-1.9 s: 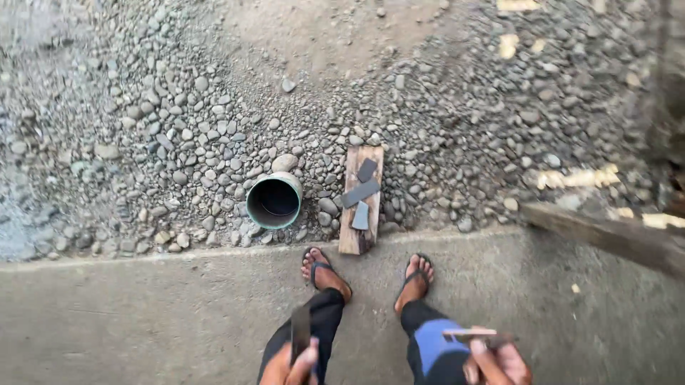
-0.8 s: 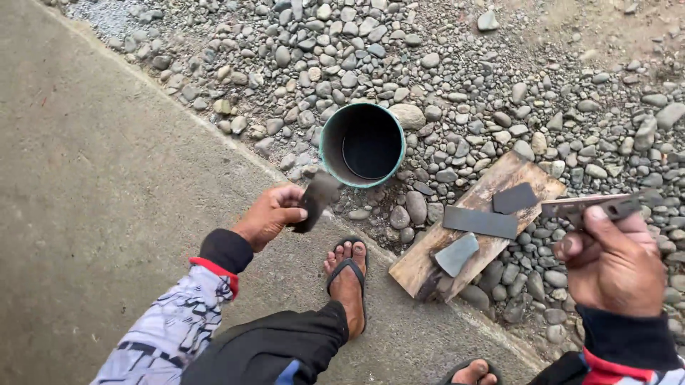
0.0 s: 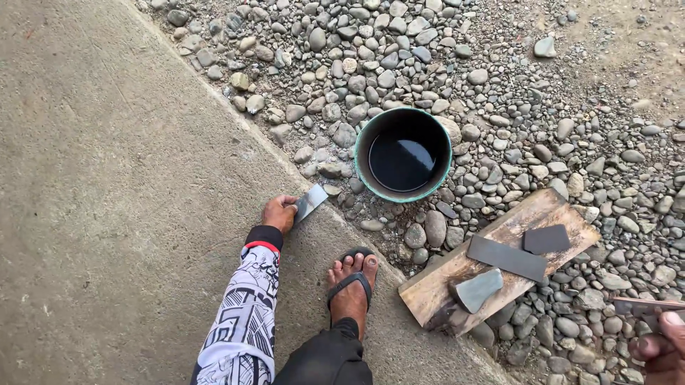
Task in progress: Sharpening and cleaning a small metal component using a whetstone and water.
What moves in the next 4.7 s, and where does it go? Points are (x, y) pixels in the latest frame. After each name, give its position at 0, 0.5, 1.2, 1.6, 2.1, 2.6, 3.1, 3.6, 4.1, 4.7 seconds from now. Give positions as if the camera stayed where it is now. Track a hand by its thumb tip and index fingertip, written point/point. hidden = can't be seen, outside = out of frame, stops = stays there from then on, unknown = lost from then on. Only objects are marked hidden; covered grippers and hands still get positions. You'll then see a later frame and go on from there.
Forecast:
long rectangular whetstone: (507, 259) (507, 259) (507, 259) (507, 269) (486, 268) (494, 261) (506, 241) (499, 261) (502, 266) (502, 266)
wedge-shaped grey-green whetstone: (478, 290) (478, 290) (478, 290) (478, 290) (478, 290) (478, 290) (478, 290) (478, 290) (488, 306) (567, 314)
slotted metal planer blade: (649, 307) (672, 305) (661, 289) outside outside outside outside outside outside outside
left hand: (295, 207)/(294, 201) (328, 220)/(323, 208) (479, 323)/(481, 282) (478, 270)/(488, 248) (479, 257)/(470, 258) (487, 250)/(480, 257) (485, 254)/(472, 246) (473, 277)/(475, 247) (478, 325)/(482, 292) (568, 342)/(559, 306)
right hand: (671, 326)/(648, 327) (680, 315)/(682, 308) (666, 297)/(664, 294) outside outside outside outside outside outside outside

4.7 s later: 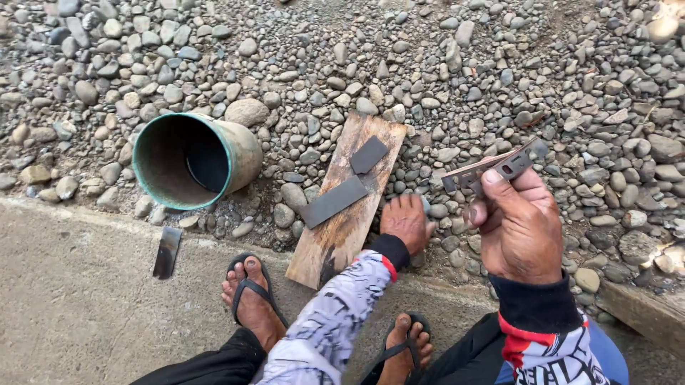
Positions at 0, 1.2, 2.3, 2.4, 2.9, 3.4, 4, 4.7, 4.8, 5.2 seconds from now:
long rectangular whetstone: (334, 201) (327, 223) (336, 206) (336, 206) (336, 206) (336, 206) (336, 206) (336, 206) (336, 206) (341, 210)
wedge-shaped grey-green whetstone: (425, 204) hidden (410, 218) stops
green-rimmed water bucket: (194, 159) (194, 159) (194, 159) (194, 159) (197, 162) (221, 151) (494, 192) (515, 208) stops
slotted metal planer blade: (487, 167) (266, 187) hidden hidden (359, 117) (550, 180) (609, 243) hidden hidden hidden
slotted metal planer blade: (517, 163) hidden hidden hidden (368, 105) (579, 179) (646, 233) hidden hidden hidden
left hand: (435, 226)/(414, 202) (374, 225)/(349, 211) (305, 184)/(302, 181) (309, 189)/(308, 187) (206, 187)/(229, 195) (245, 193)/(243, 184) (462, 224)/(462, 218) (371, 261)/(351, 235) (337, 248)/(307, 224) (345, 240)/(320, 227)
right hand: (493, 174)/(489, 168) (266, 176)/(264, 179) (260, 171)/(268, 168) (233, 161)/(238, 156) (358, 120)/(356, 115) (564, 179)/(554, 177) (626, 237)/(611, 234) (478, 192)/(478, 188) (472, 189)/(469, 186) (474, 187)/(467, 186)

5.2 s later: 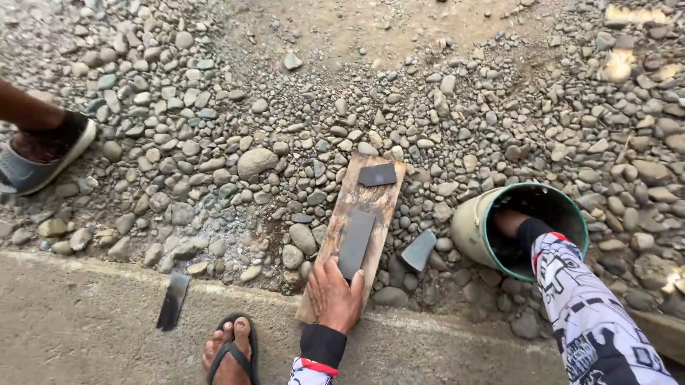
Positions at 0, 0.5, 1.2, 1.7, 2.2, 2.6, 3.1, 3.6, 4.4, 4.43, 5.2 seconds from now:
long rectangular whetstone: (355, 243) (447, 251) hidden hidden (473, 239) (364, 250) (360, 254) (364, 252) stops
slotted metal planer blade: hidden (471, 242) outside outside (637, 252) (492, 212) (461, 228) (419, 250) (407, 217) (407, 216) (414, 217)
left hand: (361, 273)/(334, 261) (453, 281)/(423, 261) (523, 233)/(514, 222) (526, 226)/(517, 217) (453, 226)/(438, 243) (335, 259)/(359, 268) (351, 272)/(357, 274) (365, 271)/(345, 288) (367, 279)/(350, 223) (367, 280)/(353, 223) (367, 283)/(347, 283)
right hand: (484, 219)/(477, 219) (474, 253)/(466, 257) outside outside (654, 251)/(641, 248) (498, 225)/(504, 221) (502, 216)/(495, 228) (421, 251)/(417, 251) (409, 227)/(408, 233) (408, 227)/(407, 232) (412, 227)/(406, 227)

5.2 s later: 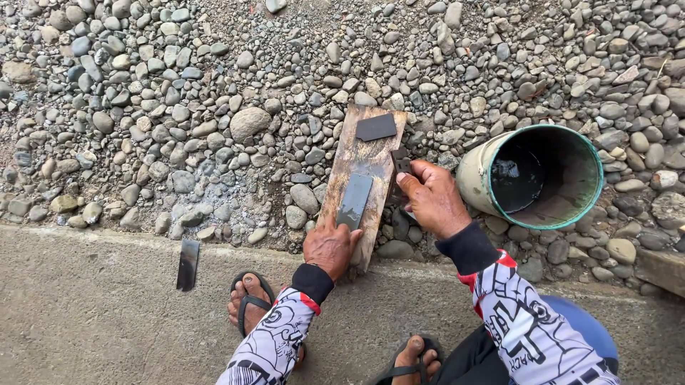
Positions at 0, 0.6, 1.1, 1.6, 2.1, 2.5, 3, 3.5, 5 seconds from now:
long rectangular whetstone: (353, 201) (351, 210) (351, 210) (352, 204) (341, 224) stops
slotted metal planer blade: (401, 166) (407, 193) (381, 154) (402, 201) (368, 230) (351, 233) (345, 236) (336, 243) (340, 249)
slotted metal planer blade: hidden (421, 179) (367, 155) stops
left hand: (361, 234)/(342, 236) (280, 235)/(264, 231) (291, 241)/(274, 237) (359, 232)/(337, 201) (336, 242)/(329, 245) (333, 227)/(335, 235) (326, 229)/(326, 236) (315, 245)/(315, 236) (328, 242)/(320, 257)
right hand: (399, 177)/(394, 177) (418, 186)/(419, 177) (378, 156)/(381, 146) (399, 204)/(399, 198) (367, 236)/(369, 231) (362, 242)/(358, 235) (360, 245)/(357, 241) (351, 250)/(354, 232) (353, 252)/(351, 265)

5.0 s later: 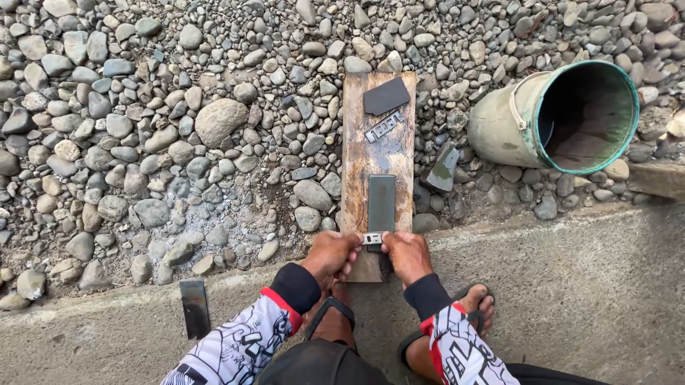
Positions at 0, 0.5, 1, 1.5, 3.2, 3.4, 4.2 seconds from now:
slotted metal planer blade: (372, 238) (373, 237) (374, 224) (375, 201) (379, 220) (380, 197) (380, 204)
left hand: (360, 235)/(356, 253) (359, 235)/(358, 243) (359, 226)/(357, 233) (363, 211)/(359, 219) (364, 224)/(360, 224) (364, 183)/(356, 188) (367, 203)/(360, 208)
right hand: (386, 237)/(386, 251) (387, 231)/(387, 247) (389, 225)/(391, 232) (391, 211)/(391, 218) (392, 221)/(394, 226) (389, 177)/(390, 190) (393, 204)/(394, 216)

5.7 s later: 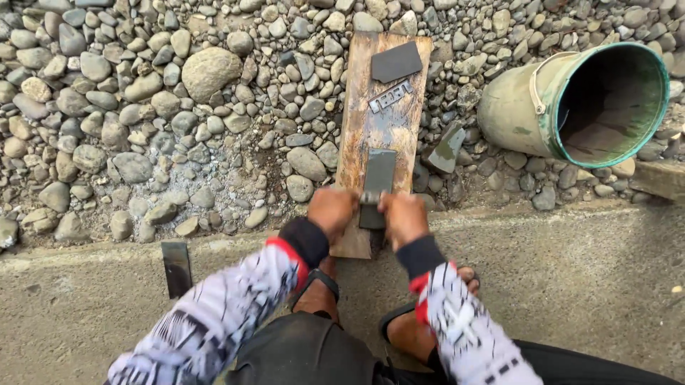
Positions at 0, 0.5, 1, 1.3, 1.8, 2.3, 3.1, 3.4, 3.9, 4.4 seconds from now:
slotted metal planer blade: (370, 198) (377, 166) (377, 166) (374, 169) (371, 165) (378, 172) (375, 157) (377, 167) (377, 151) (378, 200)
left hand: (355, 201)/(354, 200) (363, 168)/(359, 170) (361, 168)/(355, 185) (360, 170)/(356, 190) (357, 165)/(355, 180) (366, 175)/(369, 187) (365, 163)/(362, 175) (360, 167)/(364, 180) (366, 152)/(364, 168) (363, 191)/(362, 207)
right hand: (385, 196)/(385, 207) (391, 165)/(391, 177) (389, 171)/(388, 183) (390, 164)/(386, 177) (385, 164)/(385, 176) (393, 165)/(394, 179) (390, 163)/(390, 173) (392, 172)/(389, 180) (393, 152)/(390, 163) (394, 190)/(393, 205)

